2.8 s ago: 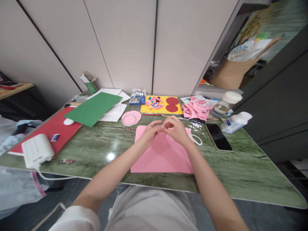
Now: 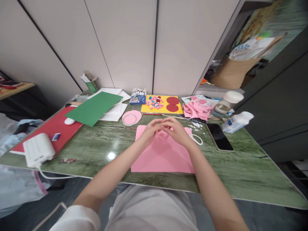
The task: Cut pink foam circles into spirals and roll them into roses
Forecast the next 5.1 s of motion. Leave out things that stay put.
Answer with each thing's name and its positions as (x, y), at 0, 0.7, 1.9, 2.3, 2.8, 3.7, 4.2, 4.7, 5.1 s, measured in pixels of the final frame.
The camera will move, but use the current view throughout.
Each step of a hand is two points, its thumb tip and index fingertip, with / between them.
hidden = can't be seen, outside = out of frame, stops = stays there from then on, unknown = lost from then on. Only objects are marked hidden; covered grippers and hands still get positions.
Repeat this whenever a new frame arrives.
right hand: (163, 128)/(159, 128) (164, 129)/(166, 128) (165, 129)/(165, 128) (165, 127)/(160, 126) (165, 129)/(167, 128) (164, 127)/(164, 128) (164, 128)/(161, 126) (164, 127)/(164, 128) (163, 128)/(162, 127)

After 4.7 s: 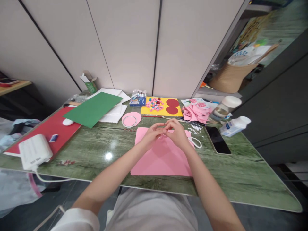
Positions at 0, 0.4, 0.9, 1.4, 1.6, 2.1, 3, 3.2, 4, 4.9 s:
right hand: (165, 131)/(165, 132) (164, 131)/(163, 130) (164, 129)/(161, 130) (164, 131)/(162, 130) (165, 132)/(159, 130) (165, 132)/(167, 133) (165, 131)/(163, 131) (165, 132)/(167, 132) (165, 130)/(160, 130) (165, 132)/(160, 131)

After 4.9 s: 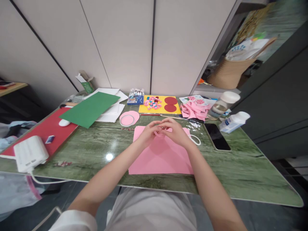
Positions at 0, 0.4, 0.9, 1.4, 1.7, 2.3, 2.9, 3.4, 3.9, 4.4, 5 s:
right hand: (162, 130)/(158, 129) (162, 129)/(161, 129) (162, 130)/(161, 129) (162, 129)/(159, 129) (162, 129)/(163, 129) (162, 129)/(158, 129) (162, 129)/(163, 129) (162, 128)/(158, 126) (162, 129)/(164, 128) (161, 130)/(159, 129) (161, 129)/(163, 129)

